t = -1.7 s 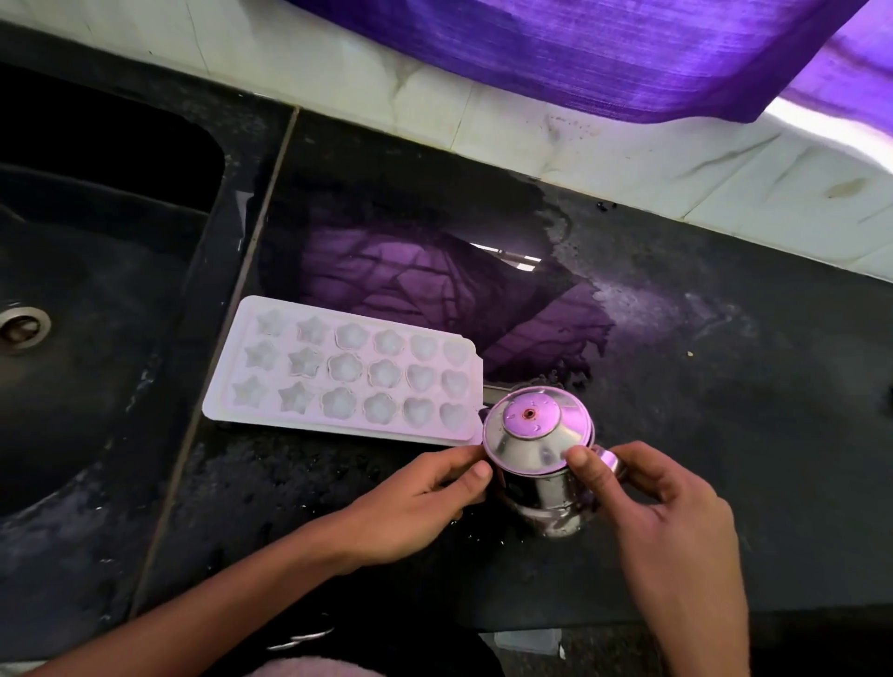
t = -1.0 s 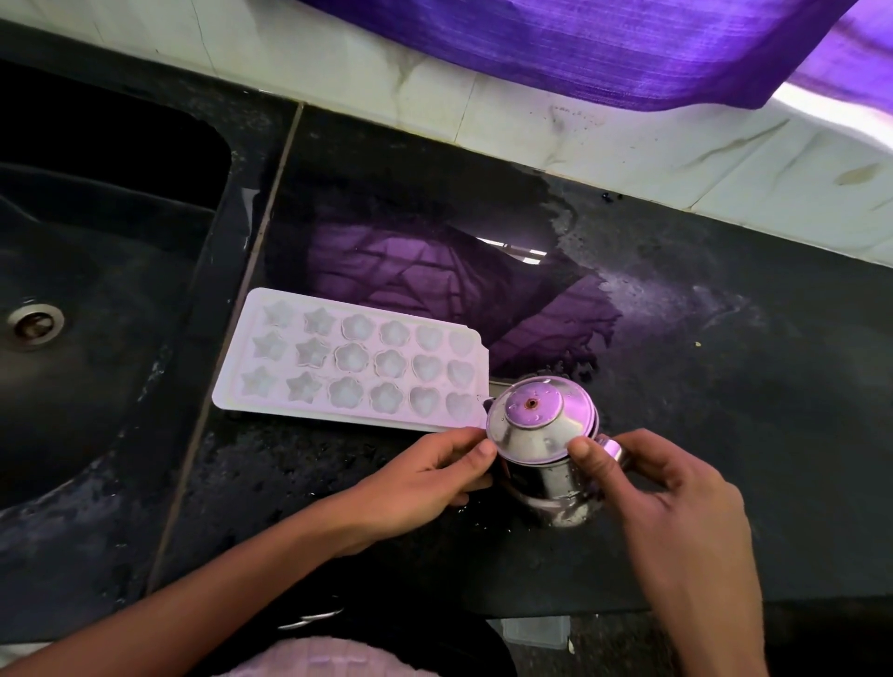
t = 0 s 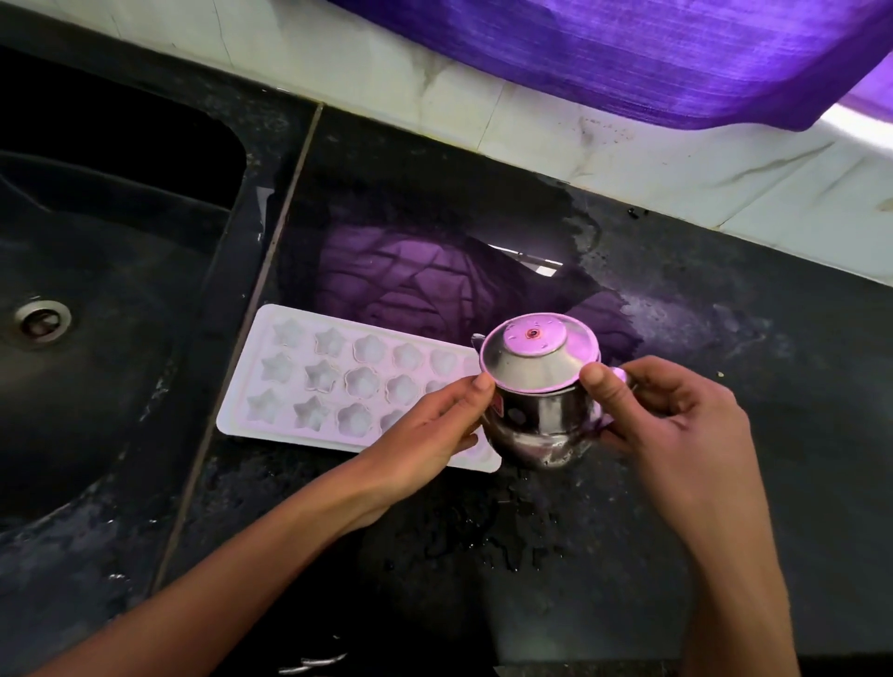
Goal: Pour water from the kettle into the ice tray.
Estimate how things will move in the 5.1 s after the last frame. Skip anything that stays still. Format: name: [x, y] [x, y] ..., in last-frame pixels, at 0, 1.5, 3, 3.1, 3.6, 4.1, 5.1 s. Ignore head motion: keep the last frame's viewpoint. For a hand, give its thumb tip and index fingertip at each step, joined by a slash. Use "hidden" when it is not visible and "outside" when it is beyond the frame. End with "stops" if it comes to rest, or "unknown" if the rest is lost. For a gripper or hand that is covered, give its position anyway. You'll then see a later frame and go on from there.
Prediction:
small steel kettle with lid: [540, 388] [546, 415] [560, 443] [562, 457] [556, 481] [564, 481] [539, 414]
left hand: [493, 372]/[529, 378] [504, 395]/[531, 409] [511, 444]/[527, 450] [516, 454]/[530, 458] [520, 480]/[527, 484] [527, 485]/[536, 483] [497, 405]/[522, 373]
right hand: [590, 362]/[586, 392] [600, 403]/[598, 424] [620, 452]/[619, 457] [615, 464]/[617, 469] [606, 481]/[612, 469] [606, 479]/[616, 479] [597, 413]/[594, 418]

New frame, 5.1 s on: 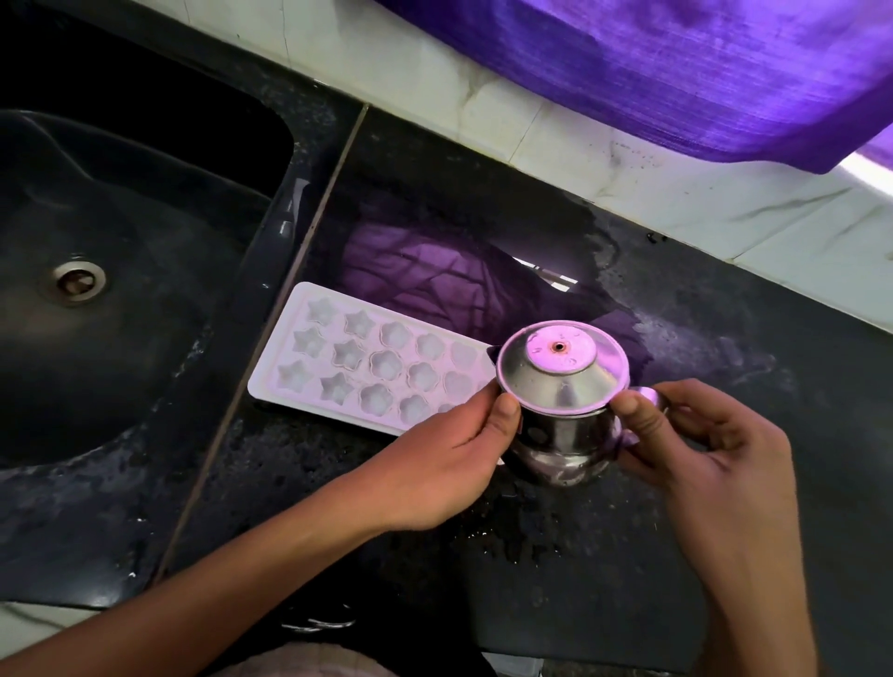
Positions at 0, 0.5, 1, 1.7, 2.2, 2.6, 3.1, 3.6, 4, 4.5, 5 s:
small steel kettle with lid: [562, 401] [524, 363] [527, 360] [533, 357] [527, 401] [529, 401] [534, 399] [543, 396] [537, 417] [546, 423] [550, 413]
left hand: [523, 388]/[545, 366] [484, 352]/[513, 368] [486, 348]/[517, 360] [495, 357]/[519, 319] [485, 396]/[501, 371] [484, 393]/[494, 370] [492, 393]/[505, 364] [513, 404]/[506, 342] [519, 429]/[501, 368] [524, 438]/[508, 377] [533, 427]/[504, 358]
right hand: [621, 398]/[614, 409] [555, 336]/[567, 343] [561, 335]/[569, 340] [580, 360]/[579, 349] [564, 384]/[566, 379] [568, 382]/[570, 377] [580, 384]/[587, 377] [600, 381]/[603, 380] [589, 390]/[585, 388] [595, 395]/[593, 392] [607, 391]/[603, 389]

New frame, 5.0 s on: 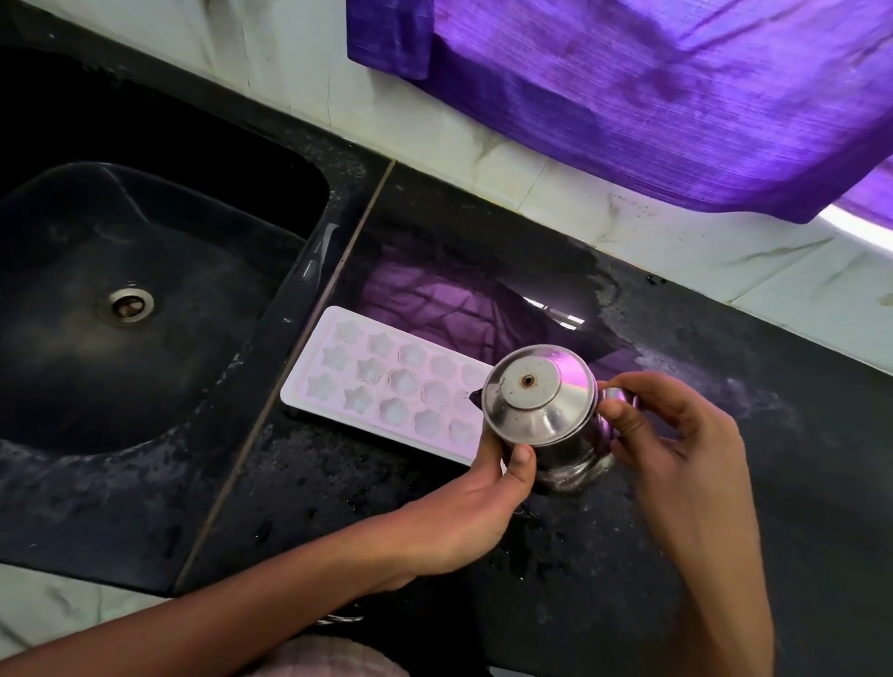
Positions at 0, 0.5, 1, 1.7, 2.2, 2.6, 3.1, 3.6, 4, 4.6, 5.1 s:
small steel kettle with lid: [550, 416] [526, 372] [510, 343] [506, 343] [507, 343] [507, 358] [506, 370] [507, 368] [508, 369] [509, 399] [509, 396]
left hand: [534, 425]/[510, 370] [519, 381]/[498, 332] [489, 342]/[493, 313] [483, 345]/[486, 319] [489, 345]/[490, 313] [491, 364]/[482, 327] [487, 373]/[483, 340] [492, 370]/[483, 333] [497, 376]/[481, 329] [494, 408]/[473, 370] [496, 409]/[476, 371]
right hand: [600, 396]/[596, 394] [574, 350]/[572, 351] [545, 318]/[546, 315] [539, 316]/[538, 315] [543, 318]/[542, 317] [545, 330]/[544, 329] [543, 335]/[542, 332] [547, 340]/[546, 342] [556, 346]/[548, 344] [547, 362]/[541, 362] [548, 359]/[542, 357]

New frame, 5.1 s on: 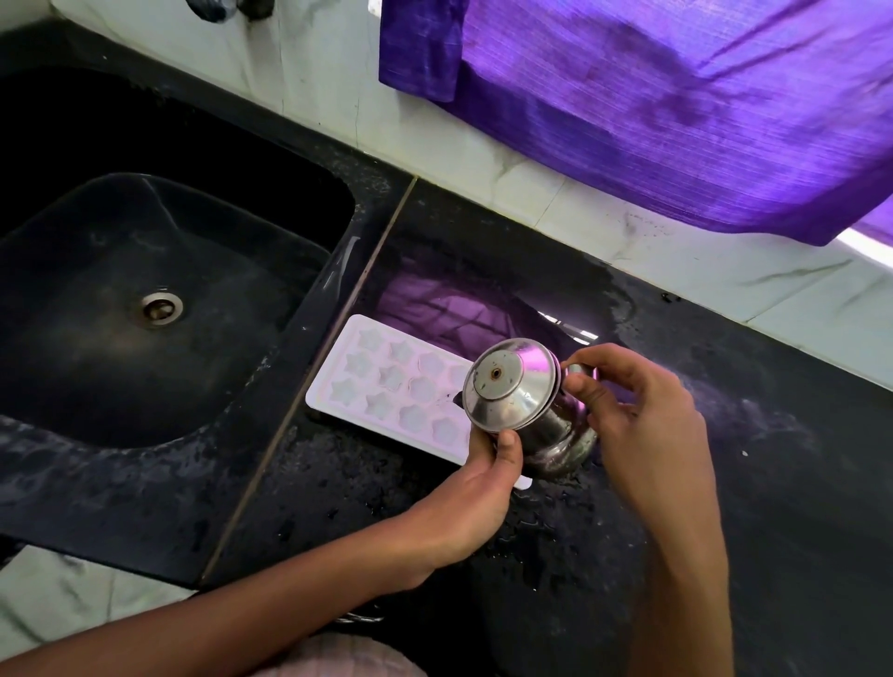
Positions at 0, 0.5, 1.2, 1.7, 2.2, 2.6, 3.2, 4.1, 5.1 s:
small steel kettle with lid: [529, 406] [525, 385] [500, 342] [486, 333] [486, 335] [489, 330] [487, 344] [486, 358] [479, 372]
left hand: [517, 418]/[495, 381] [522, 404]/[491, 352] [482, 348]/[470, 315] [462, 332]/[464, 316] [462, 337]/[466, 321] [466, 333]/[464, 309] [468, 350]/[458, 320] [465, 365]/[463, 342] [472, 385]/[447, 350]
right hand: [568, 371]/[562, 369] [577, 356]/[566, 357] [534, 317]/[534, 309] [518, 301]/[513, 294] [519, 301]/[514, 296] [523, 300]/[519, 297] [523, 311]/[518, 309] [517, 316]/[513, 315] [530, 328]/[506, 334]

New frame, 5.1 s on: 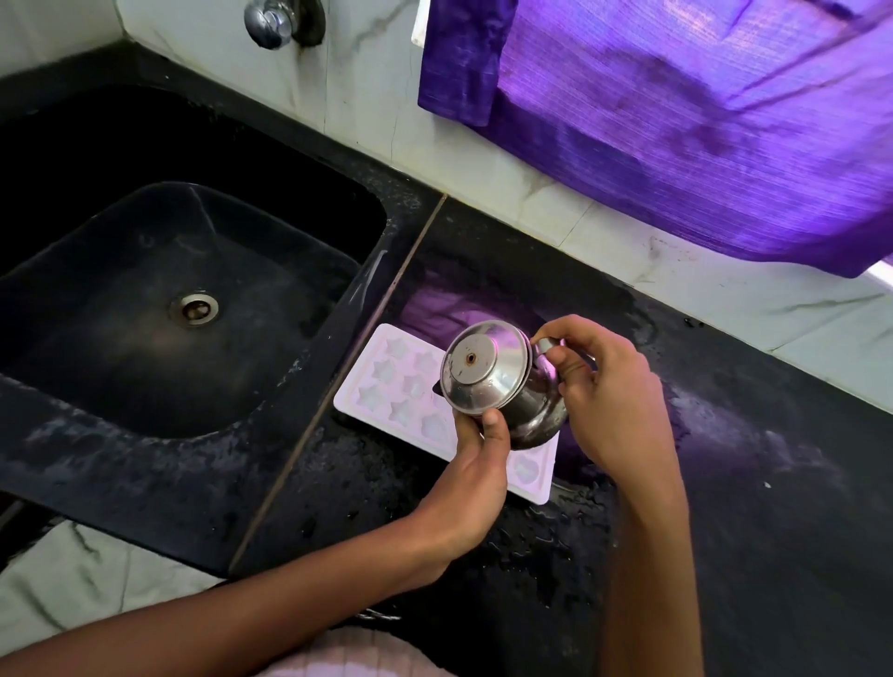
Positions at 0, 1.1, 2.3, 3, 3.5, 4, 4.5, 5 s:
small steel kettle with lid: [504, 384] [503, 386] [476, 326] [478, 328] [477, 330] [461, 353] stops
left hand: [497, 396]/[473, 362] [494, 396]/[472, 366] [445, 328]/[462, 321] [448, 329]/[463, 324] [451, 337]/[458, 319] [433, 361]/[446, 345] [441, 357]/[461, 349] [439, 367]/[442, 335]
right hand: [555, 344]/[532, 349] [557, 347]/[533, 352] [507, 286]/[496, 282] [510, 288]/[498, 285] [518, 298]/[506, 293] [486, 312]/[476, 312] [492, 317]/[483, 312] [507, 329]/[491, 319]

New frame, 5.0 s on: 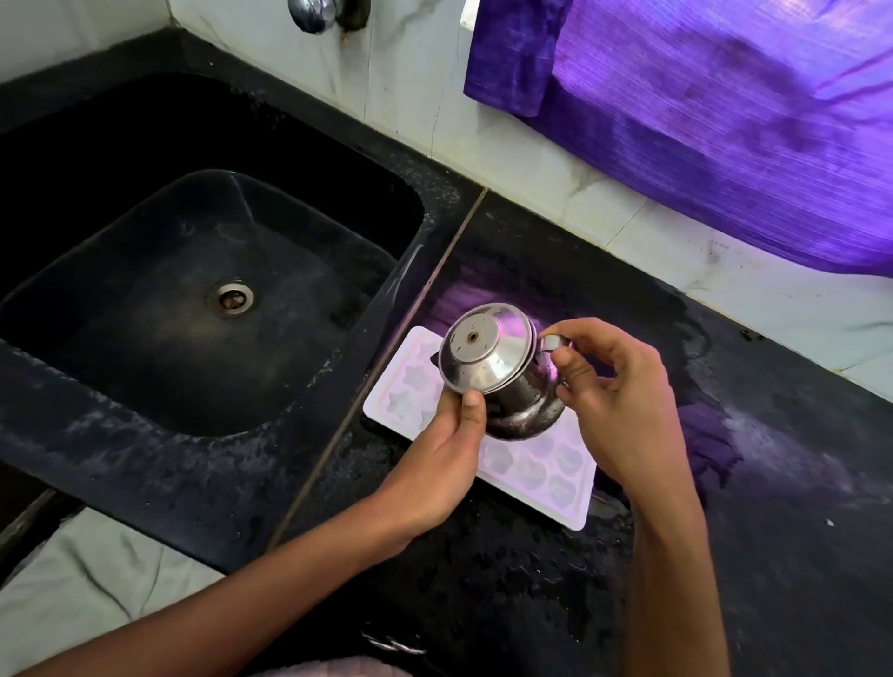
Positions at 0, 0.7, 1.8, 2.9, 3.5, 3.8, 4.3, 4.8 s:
small steel kettle with lid: [502, 370] [494, 392] [495, 387] [531, 247] [523, 246] stops
left hand: [477, 382]/[480, 345] [470, 402]/[474, 383] [472, 404]/[470, 367] [521, 261]/[506, 237] [515, 252]/[500, 232] [512, 251]/[494, 232] [405, 284]/[409, 266] [376, 387]/[383, 365]
right hand: [554, 345]/[538, 335] [529, 350]/[515, 353] [541, 353]/[526, 359] [579, 273]/[573, 246] [567, 272]/[559, 249] [566, 268]/[560, 243] [593, 368]/[590, 343] [597, 494]/[601, 469]

